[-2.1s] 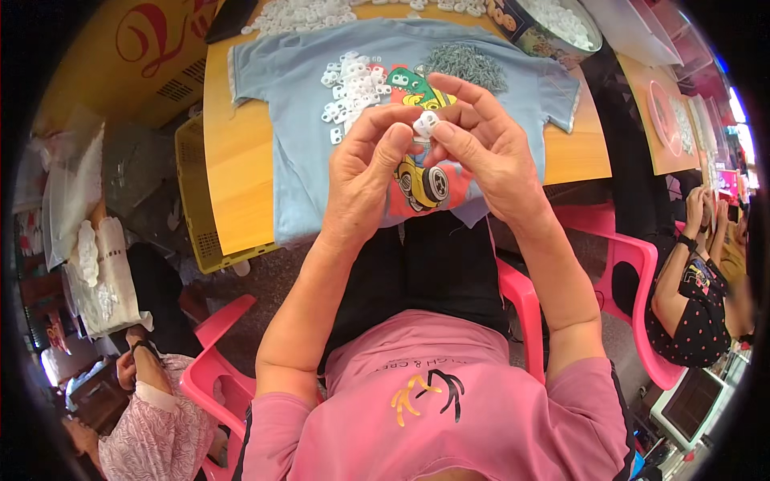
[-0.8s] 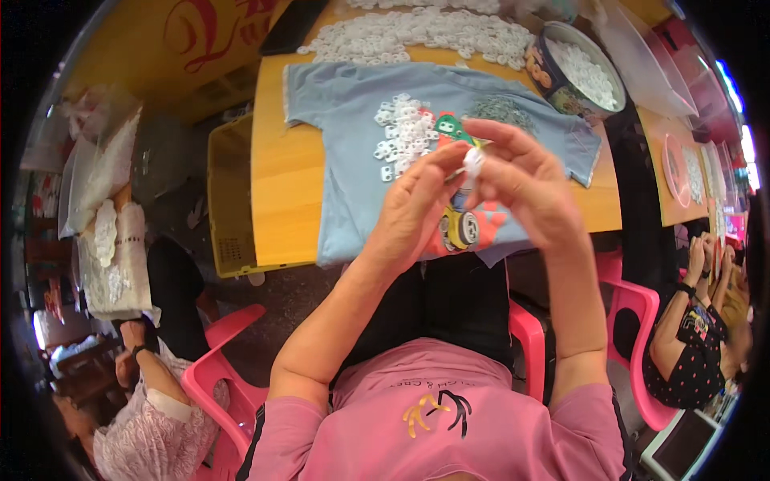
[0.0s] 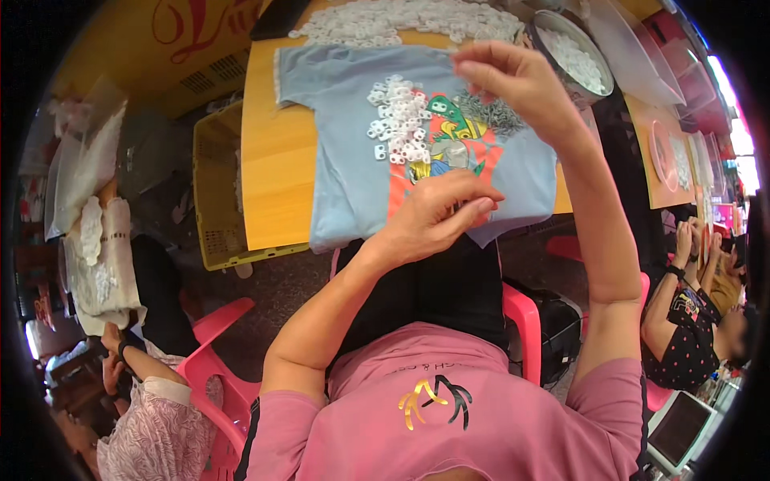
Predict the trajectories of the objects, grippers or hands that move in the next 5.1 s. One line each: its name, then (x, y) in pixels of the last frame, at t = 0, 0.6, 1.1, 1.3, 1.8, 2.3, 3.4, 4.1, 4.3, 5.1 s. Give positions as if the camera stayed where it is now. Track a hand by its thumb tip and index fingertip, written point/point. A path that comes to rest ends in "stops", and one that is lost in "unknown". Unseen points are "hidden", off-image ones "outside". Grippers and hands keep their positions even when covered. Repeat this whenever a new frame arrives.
flat white plastic clip with holes: (438, 106) (434, 107) (449, 129) (456, 139) (474, 167) (474, 171) (471, 166) (467, 158) (466, 158) (462, 154)
left hand: (488, 205)/(501, 201) (482, 194)/(491, 193) (470, 180)/(475, 162) (471, 182)/(474, 163) (467, 181)/(467, 165) (467, 182)/(466, 169) (462, 174)/(462, 165) (460, 165)/(458, 157) (458, 163)/(456, 155) (458, 159)/(454, 152)
right hand: (470, 62)/(456, 56) (445, 108)/(442, 97) (489, 164)/(481, 154) (489, 170)/(479, 160) (482, 175)/(476, 168) (482, 182)/(486, 176) (528, 155)/(522, 143) (517, 141)/(519, 134) (519, 145)/(524, 139) (508, 148)/(501, 132)

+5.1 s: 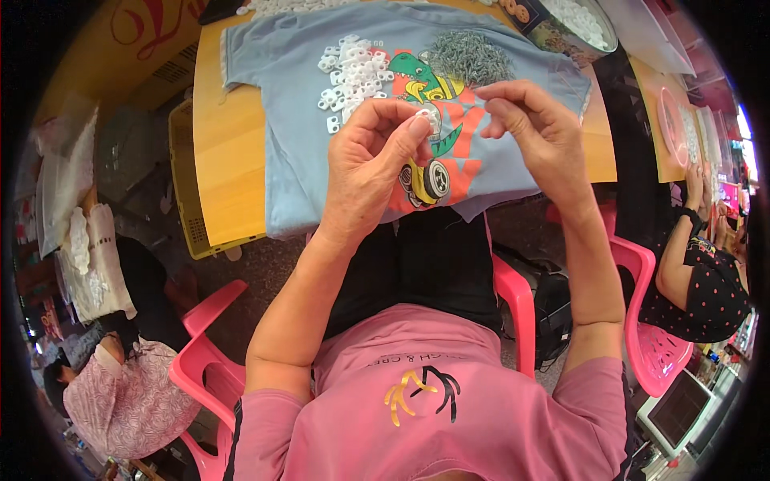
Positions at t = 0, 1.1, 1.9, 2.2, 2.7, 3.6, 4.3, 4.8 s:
small metal pin: (479, 100) (436, 111) hidden hidden hidden hidden hidden hidden
right hand: (491, 107)/(482, 88) (450, 104)/(437, 105) (446, 112)/(438, 107) (454, 119)/(452, 105) (445, 127)/(450, 121) (440, 119)/(456, 106) (433, 117)/(446, 114) (436, 48)/(431, 52)

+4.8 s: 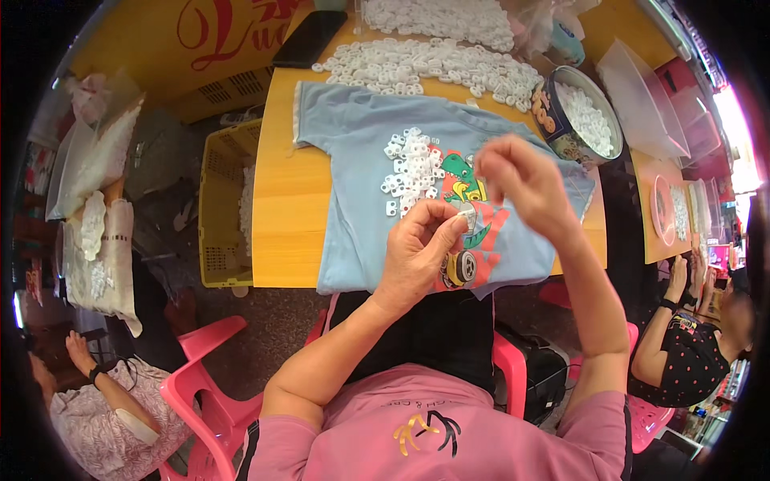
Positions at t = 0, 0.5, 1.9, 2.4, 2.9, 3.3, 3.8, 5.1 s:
flat white plastic clip with holes: (464, 215) (468, 219) (457, 210) (457, 208) (458, 208) (458, 208) (458, 209) (482, 236)
oval white plastic cap: hidden hidden (470, 197) (468, 201) (472, 197) (468, 200) (464, 204) (485, 230)
left hand: (461, 221)/(460, 219) (465, 227)/(463, 222) (455, 214)/(452, 210) (457, 214)/(454, 210) (456, 213)/(454, 211) (456, 213)/(453, 211) (455, 215)/(453, 213) (488, 245)/(507, 213)
right hand: (485, 161)/(478, 162) (423, 85)/(431, 82) (485, 201)/(471, 186) (481, 209)/(475, 193) (482, 207)/(479, 188) (479, 211)/(478, 190) (473, 214)/(470, 196) (504, 236)/(511, 173)

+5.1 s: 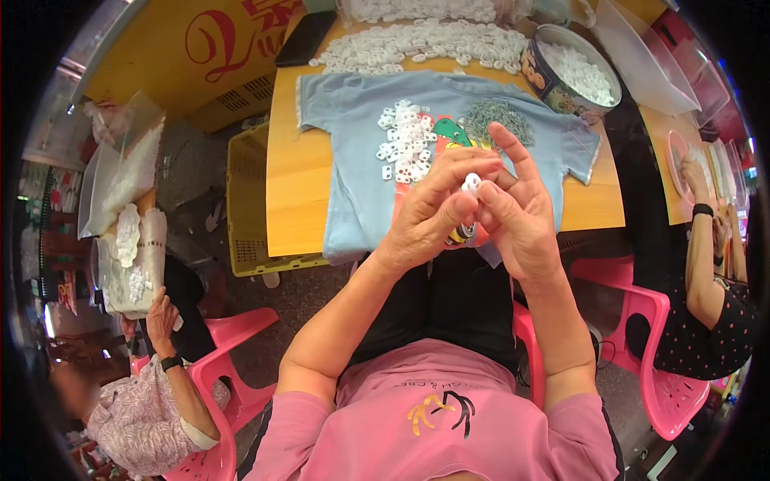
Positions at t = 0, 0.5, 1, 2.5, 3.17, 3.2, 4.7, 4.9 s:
flat white plastic clip with holes: (470, 188) (463, 205) (358, 170) hidden hidden hidden hidden hidden
oval white plastic cap: (473, 182) (465, 200) (352, 166) hidden hidden hidden hidden hidden
flat white plastic clip with holes: hidden hidden hidden (468, 179) (479, 201) (479, 201) (475, 188) (474, 186)
small metal pin: hidden hidden hidden hidden hidden hidden (499, 165) (481, 179)
left hand: (473, 192)/(493, 163) (469, 221)/(498, 202) (370, 177)/(381, 148) (463, 182)/(462, 179) (472, 201)/(473, 199) (471, 201)/(473, 198) (468, 188)/(470, 189) (468, 187)/(467, 186)
right hand: (490, 184)/(495, 127) (482, 203)/(487, 135) (465, 196)/(460, 136) (476, 179)/(474, 180) (521, 164)/(522, 157) (521, 162)/(522, 155) (510, 170)/(502, 155) (492, 178)/(482, 172)

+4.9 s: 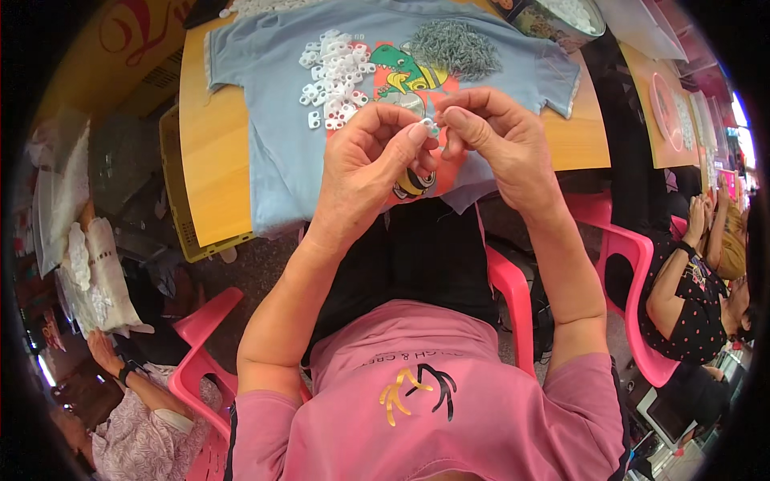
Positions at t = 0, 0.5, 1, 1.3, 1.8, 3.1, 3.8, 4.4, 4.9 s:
flat white plastic clip with holes: (430, 125) (429, 127) (422, 120) (422, 119) (422, 122) (407, 116) (406, 113) (387, 105) (392, 108)
oval white plastic cap: hidden hidden hidden hidden hidden hidden hidden (403, 79) (435, 88)
left hand: (421, 127)/(421, 126) (420, 130)/(423, 126) (419, 126)/(420, 126) (418, 125)/(418, 123) (419, 125)/(419, 124) (396, 125)/(401, 121) (398, 120)/(403, 116) (376, 110)/(381, 107) unknown
right hand: (453, 114)/(439, 107) (448, 118)/(435, 115) (434, 122)/(431, 116) (438, 118)/(433, 115) (442, 120)/(444, 111) outside outside (420, 73)/(393, 63) (448, 90)/(427, 75)

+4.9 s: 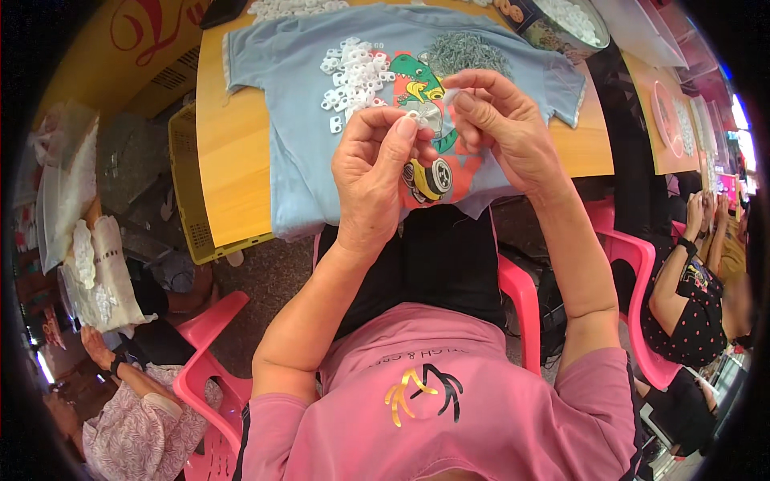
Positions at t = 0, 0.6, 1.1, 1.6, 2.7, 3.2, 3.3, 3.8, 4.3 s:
flat white plastic clip with holes: (412, 116) (418, 120) (435, 126) (434, 127) (427, 118) (423, 114) (421, 113) (425, 113) (450, 137)
oval white plastic cap: (452, 99) (451, 117) (451, 116) (451, 109) (438, 113) (432, 110) (429, 108) (429, 108) (455, 128)
right hand: (464, 100)/(445, 86) (465, 121)/(453, 103) (457, 116)/(446, 99) (464, 114)/(452, 90) (452, 117)/(437, 97) (446, 114)/(432, 94) (441, 116)/(432, 98) (438, 118)/(428, 97) (480, 134)/(468, 76)

